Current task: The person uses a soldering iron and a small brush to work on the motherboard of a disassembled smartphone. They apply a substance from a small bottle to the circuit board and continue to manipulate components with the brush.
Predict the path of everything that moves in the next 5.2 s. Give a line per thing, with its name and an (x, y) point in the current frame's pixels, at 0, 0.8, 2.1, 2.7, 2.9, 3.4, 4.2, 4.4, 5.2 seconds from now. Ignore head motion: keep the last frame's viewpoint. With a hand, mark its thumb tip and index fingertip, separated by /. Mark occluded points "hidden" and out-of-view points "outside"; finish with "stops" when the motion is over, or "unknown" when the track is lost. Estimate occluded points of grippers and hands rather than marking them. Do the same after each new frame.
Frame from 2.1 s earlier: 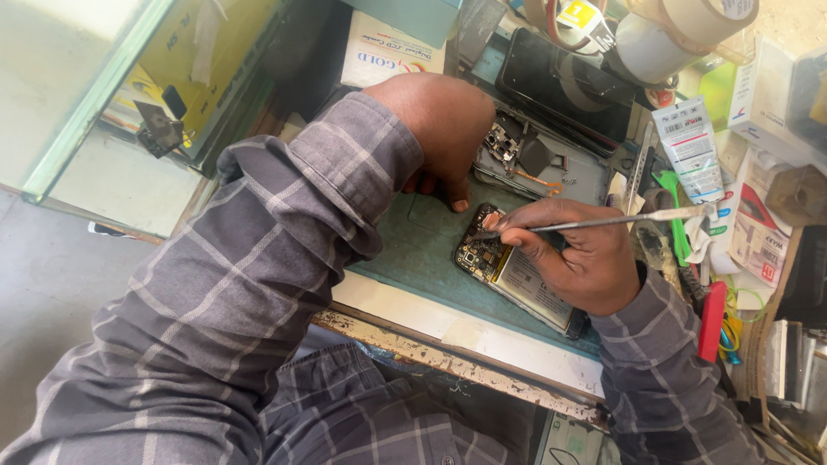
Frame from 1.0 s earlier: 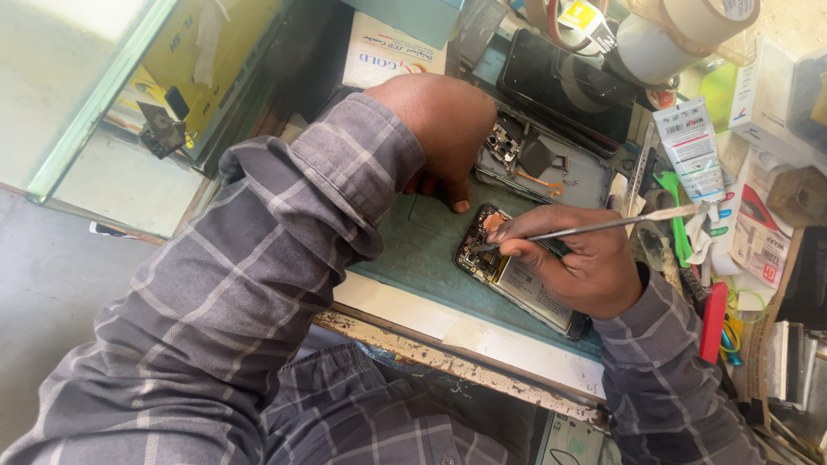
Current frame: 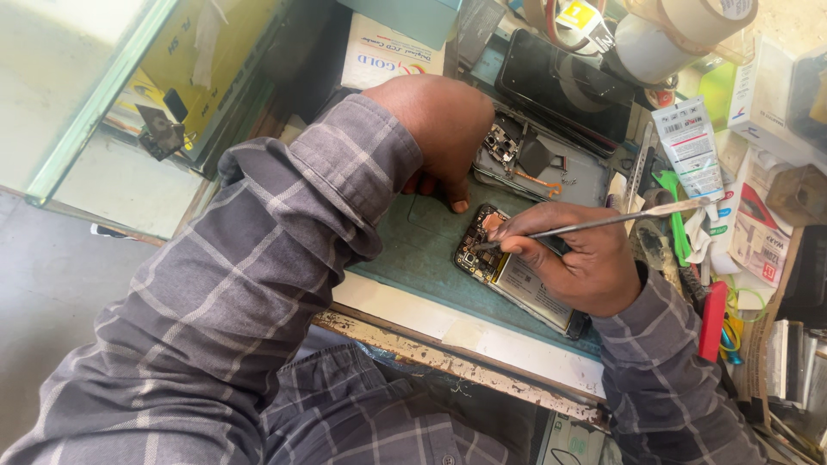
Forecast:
thin metal pry tool: (593, 223) (596, 220) (597, 227) (597, 221) (602, 217) (638, 225) (630, 211) (626, 214) (621, 199)
left hand: (455, 209)/(428, 188) (454, 210)/(426, 189) (456, 210)/(428, 189) (454, 212)/(428, 190) (453, 212)/(427, 190) (456, 211)/(430, 191) (465, 211)/(433, 192) (467, 212)/(434, 190) (479, 218)/(453, 196)
right hand: (508, 244)/(511, 236) (509, 244)/(512, 237) (511, 247)/(513, 239) (511, 247)/(512, 241) (517, 246)/(515, 242) (548, 229)/(547, 222) (546, 224)/(545, 219) (546, 225)/(546, 220) (555, 223)/(557, 219)

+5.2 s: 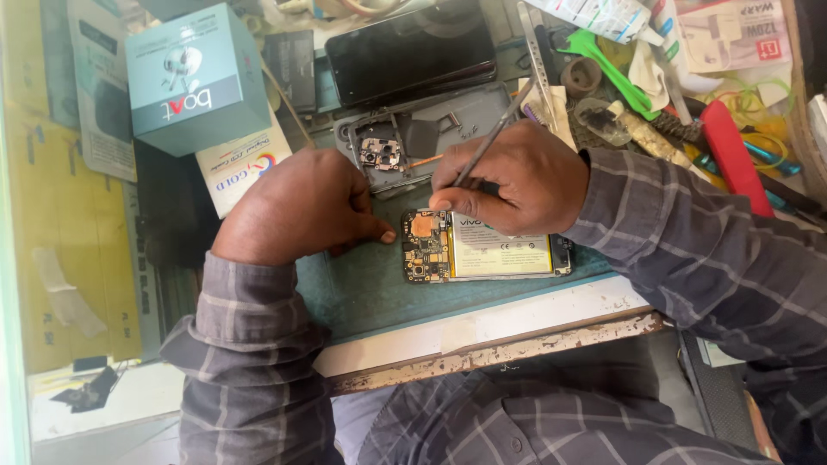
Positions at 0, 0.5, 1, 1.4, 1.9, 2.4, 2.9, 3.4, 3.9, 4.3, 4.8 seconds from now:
thin metal pry tool: (488, 142) (484, 160) (485, 156) (478, 161) (477, 156) (479, 154) (484, 152) (479, 158) stops
left hand: (389, 235)/(353, 232) (389, 237)/(355, 222) (387, 236)/(361, 214) stops

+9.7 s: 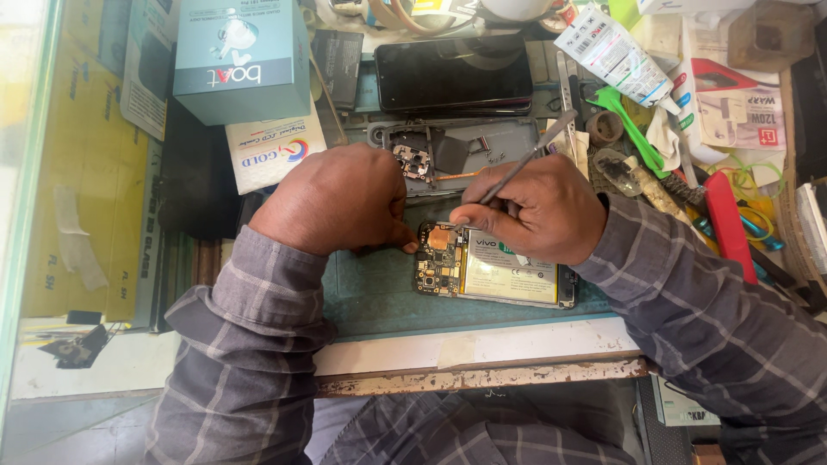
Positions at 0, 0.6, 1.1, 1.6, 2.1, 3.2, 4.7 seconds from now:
thin metal pry tool: (516, 169) (520, 164) (513, 184) (509, 188) (510, 188) (513, 200) (510, 198)
right hand: (459, 220)/(467, 216) (459, 221)/(467, 217) (457, 238)/(463, 229) (460, 240)/(462, 230) (460, 243)/(460, 229) (458, 253)/(458, 238) (461, 259)/(463, 243)

